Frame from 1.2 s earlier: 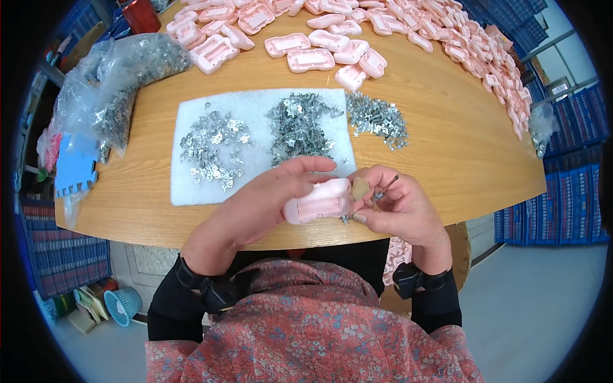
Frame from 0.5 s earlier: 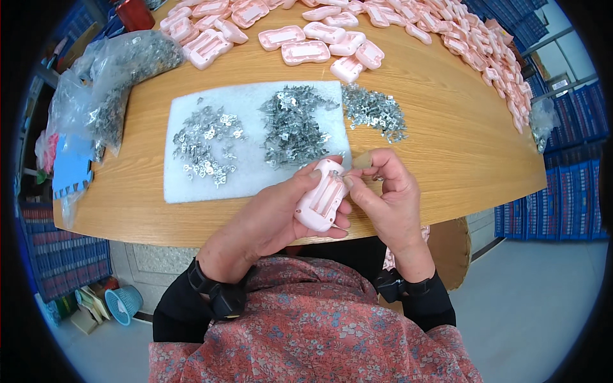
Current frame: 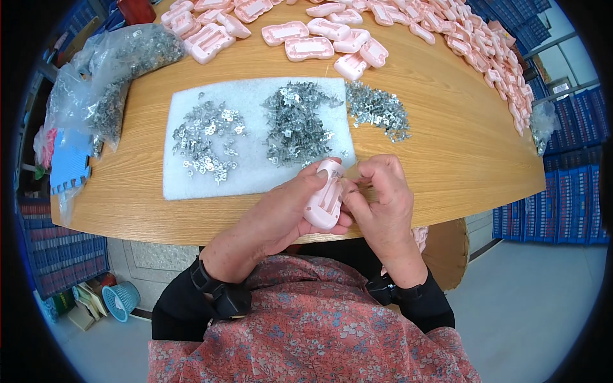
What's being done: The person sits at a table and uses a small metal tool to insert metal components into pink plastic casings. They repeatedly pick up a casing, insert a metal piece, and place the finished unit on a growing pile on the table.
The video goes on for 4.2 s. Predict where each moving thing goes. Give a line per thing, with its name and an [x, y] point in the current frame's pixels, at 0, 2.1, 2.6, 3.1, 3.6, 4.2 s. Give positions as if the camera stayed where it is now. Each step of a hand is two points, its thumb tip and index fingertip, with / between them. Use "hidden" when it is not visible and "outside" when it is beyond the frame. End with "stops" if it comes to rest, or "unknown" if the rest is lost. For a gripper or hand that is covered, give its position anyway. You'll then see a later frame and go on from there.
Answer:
pink plastic casing: [326, 194] [334, 205] [311, 188] [300, 190] [305, 193] [302, 177]
thin metal tool: [364, 182] [389, 174] [397, 190] [374, 189] [371, 179] [362, 203]
left hand: [320, 173]/[337, 167] [328, 187]/[341, 167] [314, 171]/[339, 166] [308, 166]/[341, 172] [309, 170]/[337, 178] [302, 155]/[333, 154]
right hand: [348, 184]/[356, 175] [350, 185]/[350, 174] [357, 185]/[353, 172] [333, 183]/[341, 162] [329, 182]/[332, 168] [330, 191]/[332, 164]

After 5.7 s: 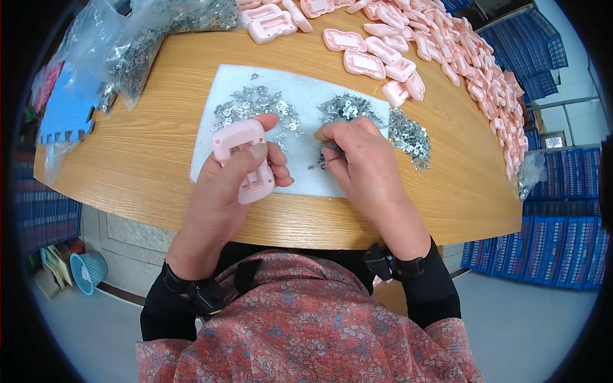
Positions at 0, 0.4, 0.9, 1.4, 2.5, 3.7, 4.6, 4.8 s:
pink plastic casing: [243, 161] [262, 161] [289, 150] [303, 147] [290, 139] [286, 134] [298, 154] [313, 134]
thin metal tool: [321, 164] [355, 133] [379, 141] [364, 144] [374, 141] [378, 143] [411, 157] [384, 169]
small metal contact: hidden [318, 138] [322, 146] [323, 154] [324, 148] [324, 152] [357, 176] [339, 195]
left hand: [260, 145]/[273, 121] [283, 150]/[291, 130] [317, 145]/[314, 122] [324, 165]/[323, 134] [322, 155]/[315, 117] [319, 143]/[311, 112] [274, 101]/[329, 111] [278, 88]/[328, 79]
right hand: [330, 150]/[328, 140] [325, 137]/[329, 126] [332, 143]/[337, 131] [330, 151]/[327, 134] [332, 151]/[335, 136] [335, 155]/[336, 130] [360, 176]/[365, 152] [345, 194]/[344, 165]

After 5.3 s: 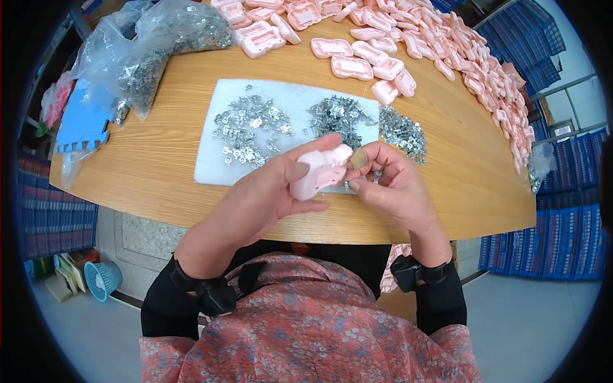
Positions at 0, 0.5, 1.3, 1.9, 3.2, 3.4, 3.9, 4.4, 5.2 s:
pink plastic casing: [321, 172] [324, 190] [329, 191] [333, 196] [314, 190] [320, 203] [326, 210] [271, 205] [257, 184]
thin metal tool: [376, 176] [390, 176] [361, 178] [359, 169] [388, 182] [389, 182] [393, 189] [368, 157] [338, 133]
left hand: [311, 164]/[328, 138] [315, 166]/[341, 168] [327, 165]/[350, 179] [335, 176]/[349, 177] [318, 170]/[348, 178] [325, 181]/[351, 191] [334, 188]/[361, 201] [265, 188]/[289, 166] [265, 174]/[269, 137]
right hand: [355, 185]/[351, 165] [365, 182]/[369, 165] [354, 178]/[355, 161] [355, 179]/[360, 162] [348, 181]/[349, 168] [346, 188]/[349, 184] [359, 200]/[359, 193] [348, 158]/[348, 150] [306, 148]/[311, 148]

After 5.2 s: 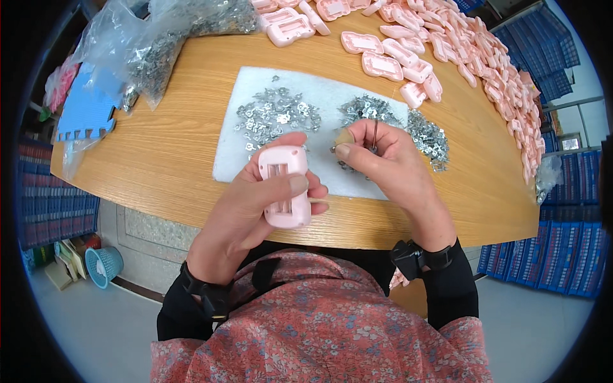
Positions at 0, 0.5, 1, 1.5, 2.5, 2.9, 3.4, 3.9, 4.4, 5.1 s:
pink plastic casing: [285, 187] [307, 164] [322, 180] [328, 187] [342, 196] [348, 199] [322, 193] [339, 199] [439, 268] hidden
thin metal tool: [374, 138] [386, 165] [391, 170] [358, 184] [397, 167] [389, 171] [393, 176] [413, 186] hidden hidden
small metal contact: [333, 149] [340, 172] [347, 159] hidden hidden hidden hidden hidden hidden hidden
left hand: [298, 178]/[299, 136] [338, 173]/[319, 119] [308, 137]/[333, 134] [317, 149]/[335, 145] [337, 168]/[342, 154] [349, 184]/[353, 159] [331, 166]/[358, 177] [349, 170]/[384, 179] [417, 152]/[411, 157] [428, 84]/[434, 79]
right hand: [340, 152]/[344, 151] [352, 169]/[355, 167] [356, 167]/[358, 160] [355, 180]/[355, 168] [358, 173]/[353, 167] [360, 175]/[360, 155] [354, 182]/[349, 168] [381, 191]/[370, 172] [454, 268]/[452, 262] [456, 267]/[455, 263]

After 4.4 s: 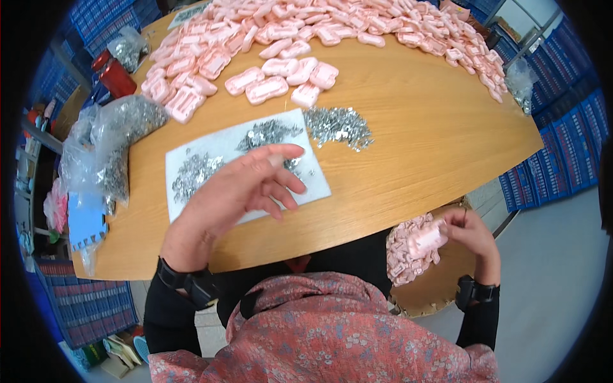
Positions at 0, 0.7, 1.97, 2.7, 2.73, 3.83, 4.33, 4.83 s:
pink plastic casing: [324, 76] [325, 67] [355, 174] [368, 181] [368, 180] [336, 201] [286, 243] [289, 220]
thin metal tool: hidden hidden [415, 174] [418, 179] [417, 178] hidden [392, 141] [381, 144]
left hand: [276, 154]/[297, 157] [318, 76]/[324, 67] [247, 197]/[262, 205] [208, 240]/[221, 244] [210, 241]/[221, 245] [211, 236]/[230, 233] [276, 220]/[304, 208] [309, 215]/[308, 191]
right hand: [442, 231]/[440, 226] [447, 228]/[445, 224] [371, 176]/[365, 161] [382, 181]/[377, 166] [382, 181]/[377, 166] [348, 199]/[342, 186] [374, 153]/[377, 139] [372, 152]/[377, 150]

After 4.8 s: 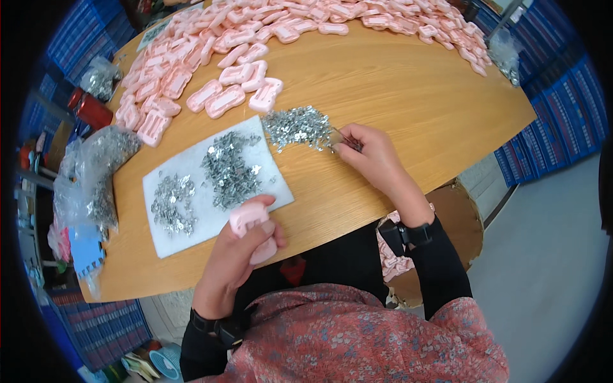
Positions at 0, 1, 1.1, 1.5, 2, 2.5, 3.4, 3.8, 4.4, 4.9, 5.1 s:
pink plastic casing: [253, 231] [275, 211] [274, 211] [267, 222] [227, 208] [258, 238] [274, 225] [277, 224] [279, 224] [283, 230] [286, 238]
thin metal tool: [347, 139] [327, 193] [326, 192] [333, 190] [306, 196] [306, 236] [311, 208] [313, 203] [290, 224] [322, 191] [318, 194]
small metal contact: [332, 147] [301, 211] [300, 211] [296, 200] [283, 224] [283, 258] [276, 207] [281, 202] hidden hidden hidden
left hand: [271, 225]/[272, 198] [298, 219]/[295, 190] [297, 219]/[295, 190] [235, 187]/[286, 183] [187, 185]/[229, 163] [250, 215]/[281, 205] [255, 203]/[280, 193] [257, 203]/[284, 194] [260, 205]/[282, 194] [263, 211]/[282, 197] [273, 224]/[282, 202]
right hand: [337, 149]/[343, 146] [310, 210]/[314, 212] [309, 211]/[312, 213] [306, 201]/[303, 198] [284, 220]/[281, 218] [292, 252]/[288, 247] [288, 209]/[290, 203] [291, 207]/[293, 201] [290, 218]/[285, 204] [290, 208]/[288, 192] [290, 214]/[287, 198]

